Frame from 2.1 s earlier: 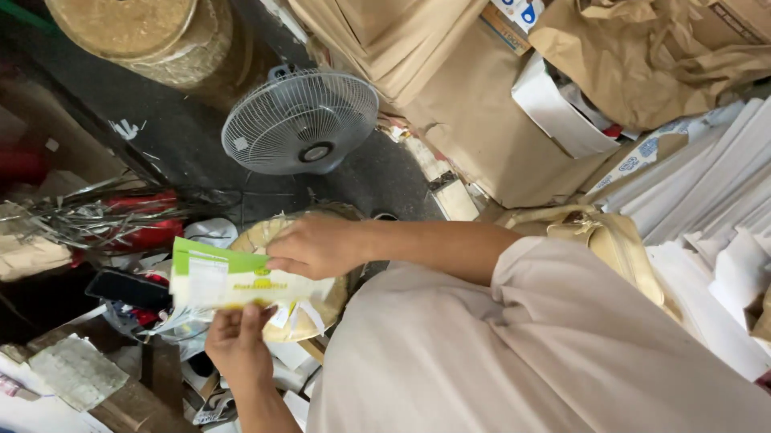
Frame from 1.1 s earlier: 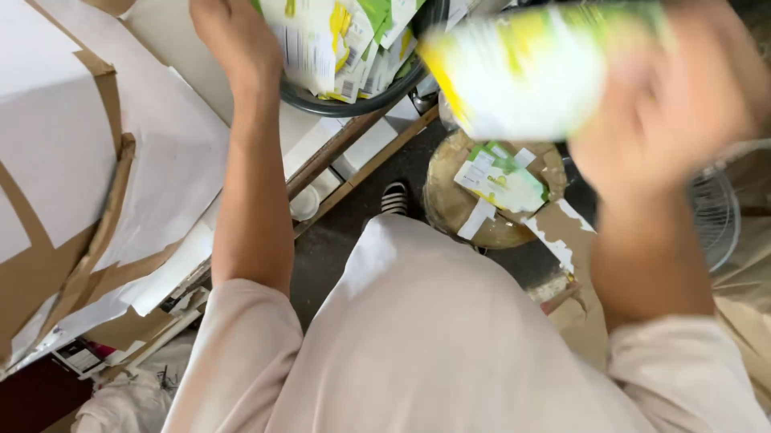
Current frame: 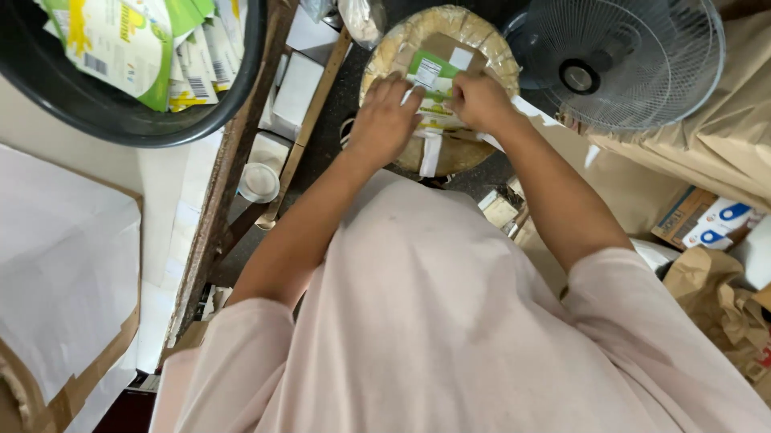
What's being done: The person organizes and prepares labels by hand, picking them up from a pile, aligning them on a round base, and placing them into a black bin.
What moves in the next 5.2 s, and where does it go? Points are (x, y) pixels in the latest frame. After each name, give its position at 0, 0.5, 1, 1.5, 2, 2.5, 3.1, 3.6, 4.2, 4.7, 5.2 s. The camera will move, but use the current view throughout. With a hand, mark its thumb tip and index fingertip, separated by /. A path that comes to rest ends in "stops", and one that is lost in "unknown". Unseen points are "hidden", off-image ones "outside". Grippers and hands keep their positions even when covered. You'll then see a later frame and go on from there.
green and white Calamansi label: (436, 94) (434, 84) (454, 131) (443, 125) (401, 96) (367, 125) (128, 94) hidden hidden hidden hidden
green and white Calamansi label: hidden hidden hidden hidden hidden hidden hidden hidden (421, 129) (382, 143) (349, 123)
cream handbag: (573, 363) (573, 363) (573, 363) (573, 363) (573, 363) (573, 363) (573, 363) (573, 363) (573, 363) (573, 363) (530, 355)
left hand: (418, 120)/(419, 93) (419, 99)/(419, 99) (424, 135)/(433, 133) (417, 154)/(428, 142) (373, 103)/(353, 96) (332, 56)/(303, 96) outside (299, 50)/(303, 45) (400, 131)/(411, 118) (383, 115)/(381, 116) (352, 97)/(342, 92)
right hand: (450, 108)/(461, 95) (483, 90)/(476, 97) (511, 135)/(500, 144) (499, 130)/(484, 147) (422, 129)/(428, 126) (329, 122)/(326, 115) (152, 59)/(144, 16) (339, 44)/(334, 33) (387, 121)/(386, 107) (508, 370)/(538, 391) (489, 378)/(499, 386)

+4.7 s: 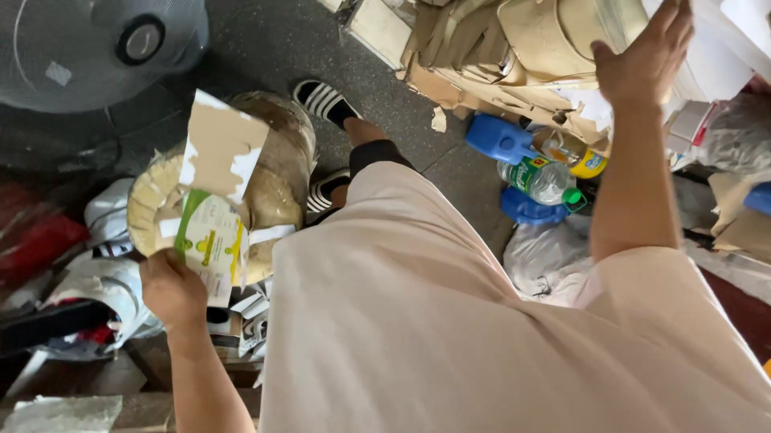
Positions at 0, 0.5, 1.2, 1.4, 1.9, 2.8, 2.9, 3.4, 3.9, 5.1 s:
green and white Calamansi label: (212, 244) (200, 266) (189, 282) (211, 368) (127, 381) (103, 380) (157, 430) outside outside hidden
cream handbag: (564, 34) (568, 41) (598, 95) (598, 95) (598, 95) hidden hidden hidden hidden hidden
left hand: (172, 257)/(175, 257) (165, 275)/(166, 277) (170, 323)/(175, 317) (174, 385)/(167, 380) (151, 401)/(160, 378) outside outside outside outside (195, 345)/(204, 331)
right hand: (608, 43)/outside (618, 61)/(644, 41) (224, 287)/(193, 275) (196, 366)/(211, 339) (136, 381)/(170, 366) (111, 424)/(119, 397) outside outside unknown

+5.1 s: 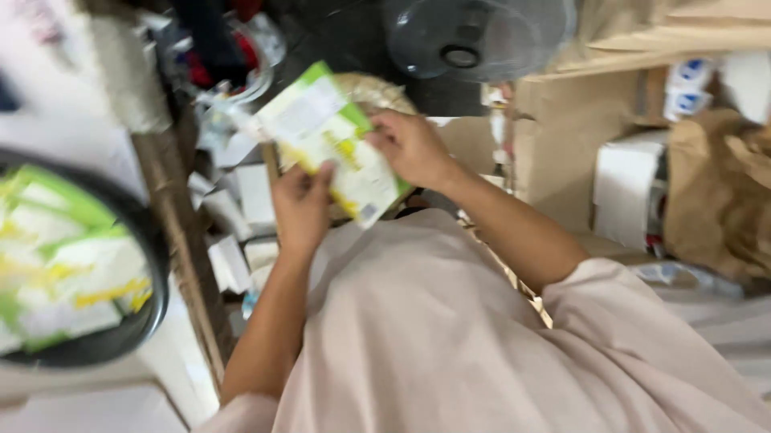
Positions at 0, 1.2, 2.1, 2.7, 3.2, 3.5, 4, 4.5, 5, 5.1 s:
green and white Calamansi label: (334, 144) (297, 207) (70, 210) (70, 210) (70, 210) (70, 210) hidden hidden hidden hidden
green and white Calamansi label: hidden hidden (331, 124) (331, 124) (345, 119) (348, 124) (287, 94) (295, 151) (296, 160) (304, 156)
left hand: (327, 167)/(328, 169) (250, 273)/(240, 266) outside (231, 236)/(205, 233) (302, 207)/(283, 196) (333, 183)/(320, 171) (314, 122)/(308, 110) (279, 152)/(276, 152) (264, 186)/(264, 174) (269, 199)/(275, 184)
right hand: (365, 140)/(365, 133) (255, 260)/(252, 256) (253, 29)/(262, 25) (386, 110)/(381, 93) (379, 115)/(377, 92) (376, 115)/(381, 98) (346, 88)/(353, 78) (300, 116)/(307, 121) (303, 119)/(309, 126) (306, 113)/(307, 124)

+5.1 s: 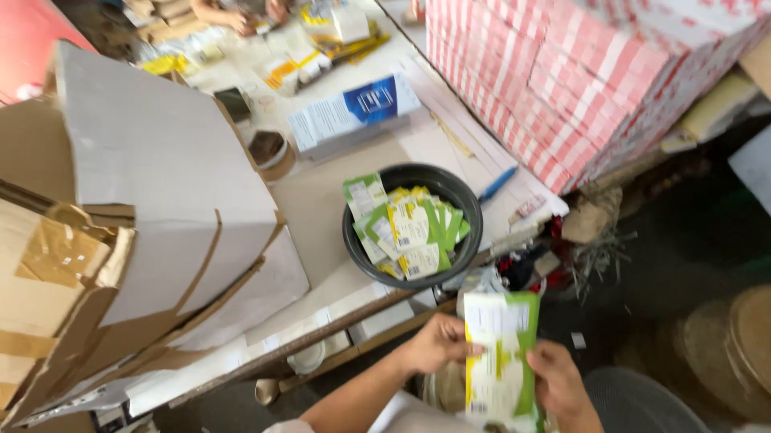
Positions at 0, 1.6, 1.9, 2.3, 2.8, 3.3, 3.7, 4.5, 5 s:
green and white Calamansi label: (500, 358) (351, 294) (409, 241) (409, 241) hidden hidden hidden hidden hidden
green and white Calamansi label: hidden hidden hidden (528, 392) (517, 386) (556, 381) outside (434, 296) (399, 234)
left hand: (480, 346)/(486, 346) (330, 259)/(342, 263) (370, 217)/(368, 223) (494, 391)/(496, 389) (503, 394)/(490, 381) (559, 389)/(568, 372) (567, 415)/(557, 415) (419, 236)/(417, 227) (510, 403)/(514, 396)
right hand: (521, 350)/(510, 352) (494, 318)/(494, 297) unknown

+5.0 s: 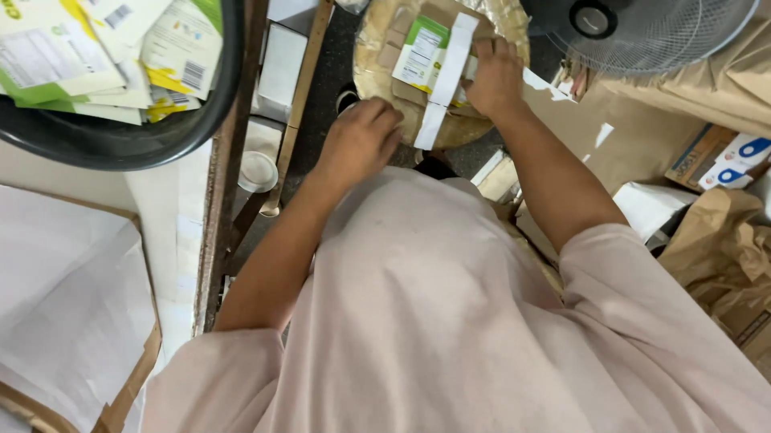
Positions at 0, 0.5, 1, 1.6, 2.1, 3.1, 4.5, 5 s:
green and white Calamansi label: (436, 63) (440, 62) (452, 72) (436, 85) (434, 125) (329, 283) (153, 311) (259, 202)
left hand: (399, 135)/(398, 122) (402, 119)/(400, 105) (437, 89)/(430, 91) (407, 106)/(412, 106) (396, 134)/(406, 124) (313, 262)/(303, 261) (198, 259)/(164, 244) (235, 145)/(249, 147)
right hand: (463, 84)/(478, 44) (467, 66)/(479, 46) (471, 79)/(486, 77) (472, 81)/(467, 91) (491, 93)/(478, 102) (371, 215)/(377, 220) (265, 224)/(276, 219) (375, 20)/outside

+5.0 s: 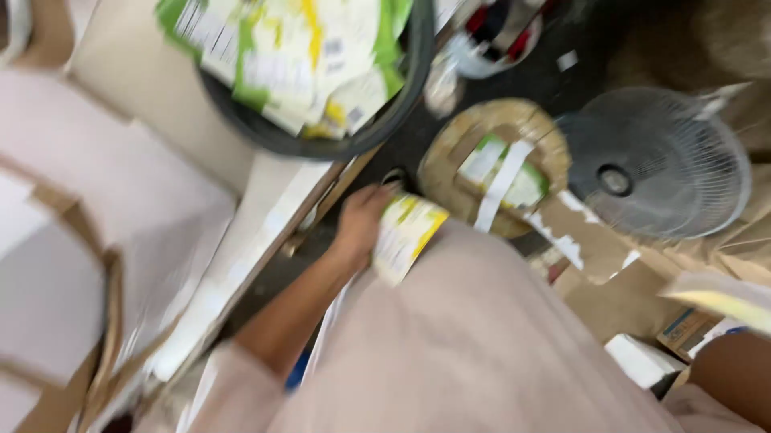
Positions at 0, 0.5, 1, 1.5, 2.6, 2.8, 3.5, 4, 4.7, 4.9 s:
green and white Calamansi label: (407, 235) (345, 61) (345, 61) (345, 61) (345, 61) (345, 61) (345, 61) hidden hidden hidden
green and white Calamansi label: (504, 172) (504, 172) (504, 172) (532, 148) (522, 159) (537, 174) (428, 204) (343, 91) stops
green and white Calamansi label: hidden hidden hidden hidden hidden hidden (553, 183) (553, 183) (542, 167) (542, 166)
left hand: (397, 188)/(403, 193) (287, 83)/(261, 61) (484, 211)/(489, 193) (488, 190)/(481, 176) (494, 182)/(497, 182) (521, 173)/(524, 156) (408, 129)/(414, 138) (326, 95)/(309, 70) (506, 178)/(502, 163) (512, 177)/(503, 159)

